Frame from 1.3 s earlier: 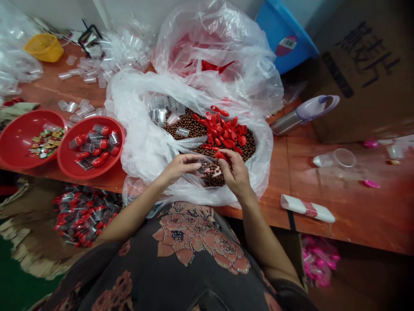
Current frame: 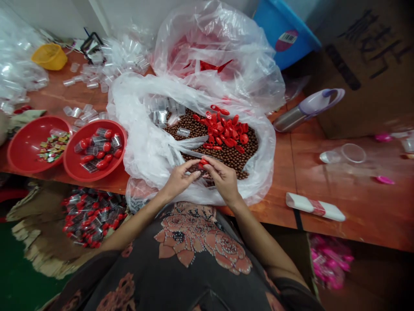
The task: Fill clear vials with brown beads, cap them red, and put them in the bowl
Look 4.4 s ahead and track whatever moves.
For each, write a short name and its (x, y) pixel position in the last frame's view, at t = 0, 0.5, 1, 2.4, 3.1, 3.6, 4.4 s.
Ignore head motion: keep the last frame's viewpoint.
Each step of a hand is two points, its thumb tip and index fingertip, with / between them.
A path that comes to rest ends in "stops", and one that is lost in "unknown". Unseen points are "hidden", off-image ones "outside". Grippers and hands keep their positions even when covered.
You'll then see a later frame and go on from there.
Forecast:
clear plastic vial: (197, 168) (197, 169) (196, 171) (199, 175) (193, 178) (191, 180) hidden
red plastic cap: (203, 162) (202, 162) (198, 163) (202, 167) (196, 167) (191, 172) hidden
left hand: (201, 173)/(203, 161) (199, 170)/(201, 157) (197, 173)/(199, 159) (196, 177)/(202, 161) (194, 154)/(201, 153) (189, 160)/(192, 151) (88, 125)/(102, 131)
right hand: (206, 165)/(204, 156) (204, 168)/(201, 155) (192, 178)/(198, 155) (196, 180)/(199, 160) (190, 182)/(194, 162) (186, 184)/(187, 166) (189, 176)/(189, 153)

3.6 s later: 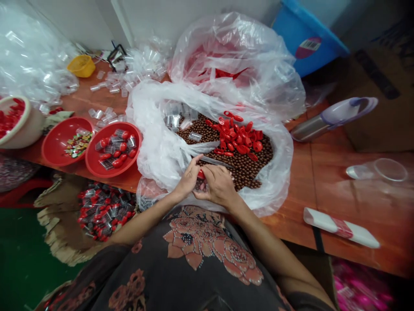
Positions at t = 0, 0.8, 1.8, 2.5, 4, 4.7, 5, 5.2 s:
clear plastic vial: (195, 136) (195, 136) (192, 129) (210, 133) (213, 163) (214, 166) stops
red plastic cap: hidden hidden (227, 141) (243, 154) (233, 157) (225, 161) (232, 161) (224, 161)
left hand: (200, 162)/(203, 154) (111, 124)/(122, 130) (193, 135)/(195, 128) (214, 139)/(215, 134) (214, 168)/(219, 159) (215, 172)/(220, 162) stops
right hand: (196, 186)/(197, 168) (199, 179)/(201, 156) (223, 143)/(225, 138) (238, 154)/(243, 148) (235, 159)/(234, 157) (228, 165)/(226, 160) (236, 164)/(234, 159) (227, 165)/(225, 159)

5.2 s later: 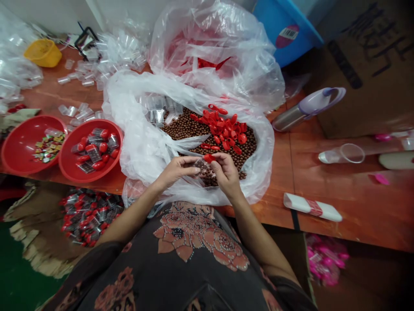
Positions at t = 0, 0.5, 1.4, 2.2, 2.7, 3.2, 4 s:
clear plastic vial: (201, 164) (200, 166) (199, 169) (200, 171) (192, 178) hidden hidden
red plastic cap: (209, 158) (205, 160) (208, 163) (205, 163) (195, 168) hidden hidden
left hand: (201, 171)/(205, 160) (202, 171)/(205, 160) (199, 166)/(203, 156) (205, 174)/(200, 150) (196, 160)/(202, 156) (69, 120)/(77, 130) (169, 124)/(172, 120)
right hand: (212, 162)/(210, 155) (209, 170)/(205, 156) (207, 166)/(214, 155) (198, 177)/(204, 159) (188, 182)/(192, 164) (197, 168)/(194, 153) (206, 155)/(206, 154)

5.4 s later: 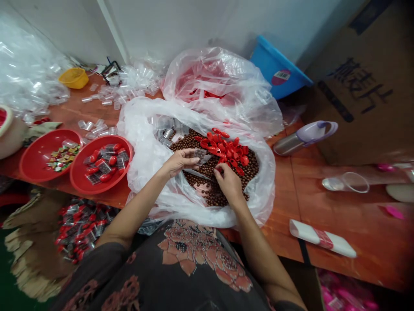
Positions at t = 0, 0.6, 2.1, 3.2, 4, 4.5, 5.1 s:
clear plastic vial: (200, 155) (203, 176) (201, 186) (199, 186) (199, 188) (202, 189) (195, 192)
red plastic cap: (220, 166) (219, 173) (208, 183) (213, 182) (210, 182) (206, 181) (197, 182)
left hand: (201, 160)/(202, 152) (203, 182)/(207, 172) (205, 192)/(210, 182) (205, 191)/(207, 175) (204, 183)/(208, 178) (203, 173)/(208, 182) (197, 172)/(204, 174)
right hand: (215, 169)/(215, 168) (221, 175)/(223, 158) (216, 188)/(207, 182) (213, 182)/(219, 181) (208, 182)/(208, 170) (193, 198)/(201, 174) (186, 198)/(192, 176)

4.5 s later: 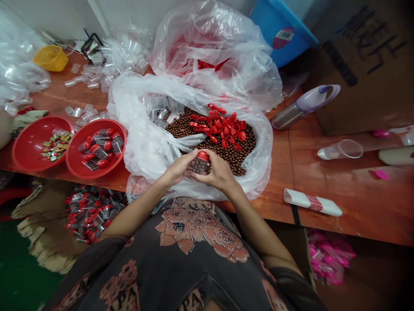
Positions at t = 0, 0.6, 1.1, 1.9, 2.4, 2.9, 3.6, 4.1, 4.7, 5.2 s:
red plastic cap: (203, 156) (194, 158) hidden hidden hidden hidden hidden hidden hidden hidden
clear plastic vial: hidden hidden hidden (177, 125) (210, 155) (223, 152) (203, 150) (200, 151) (200, 158) (200, 164)
red plastic cap: hidden hidden hidden (217, 124) (242, 158) (236, 165) (222, 145) (217, 142) (212, 146) (202, 153)
left hand: (200, 149)/(205, 159) (194, 149)/(201, 151) (86, 106)/(95, 113) (178, 130)/(179, 123) (211, 157)/(213, 152) (222, 158)/(220, 152) (204, 156)/(202, 147) (202, 157)/(201, 149) (199, 158)/(203, 154) (199, 165)/(204, 159)
right hand: (191, 174)/(198, 151) (185, 175)/(189, 154) (201, 151)/(197, 141) (215, 120)/(217, 120) (242, 155)/(249, 148) (236, 166)/(232, 160) (222, 150)/(219, 142) (220, 147)/(219, 136) (216, 152)/(217, 142) (208, 159)/(207, 149)

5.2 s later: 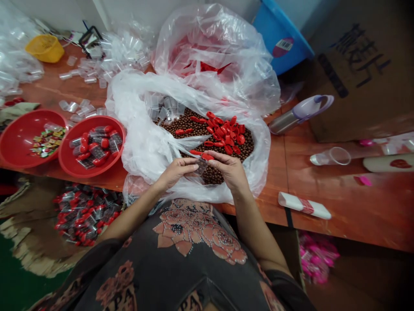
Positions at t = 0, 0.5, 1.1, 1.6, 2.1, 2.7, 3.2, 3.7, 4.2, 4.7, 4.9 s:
clear plastic vial: (200, 166) (200, 166) (198, 166) (194, 174) (158, 153) hidden hidden hidden hidden hidden hidden
red plastic cap: (202, 155) (198, 155) (197, 153) (194, 164) (157, 146) hidden hidden hidden hidden hidden hidden
clear plastic vial: hidden hidden hidden hidden hidden hidden (172, 124) (194, 126) (201, 124) (203, 128) (204, 125)
red plastic cap: (184, 131) (184, 131) (184, 131) (184, 131) (184, 131) (184, 131) (193, 121) (221, 153) (213, 162) (219, 155) (224, 153)
left hand: (200, 167)/(204, 161) (201, 166)/(206, 160) (193, 154)/(200, 159) (193, 154)/(203, 166) (148, 135)/(158, 137) (167, 110)/(170, 111) (175, 129)/(174, 125) (200, 131)/(196, 128) (202, 130)/(201, 124) (204, 133)/(204, 128) (204, 129)/(202, 124)
right hand: (208, 161)/(208, 151) (208, 158)/(205, 151) (193, 175)/(201, 152) (191, 180)/(196, 157) (187, 173)/(195, 147) (195, 143)/(190, 141) (192, 126)/(191, 121) (218, 154)/(220, 150) (214, 165)/(212, 162) (219, 161)/(220, 149) (220, 159)/(225, 147)

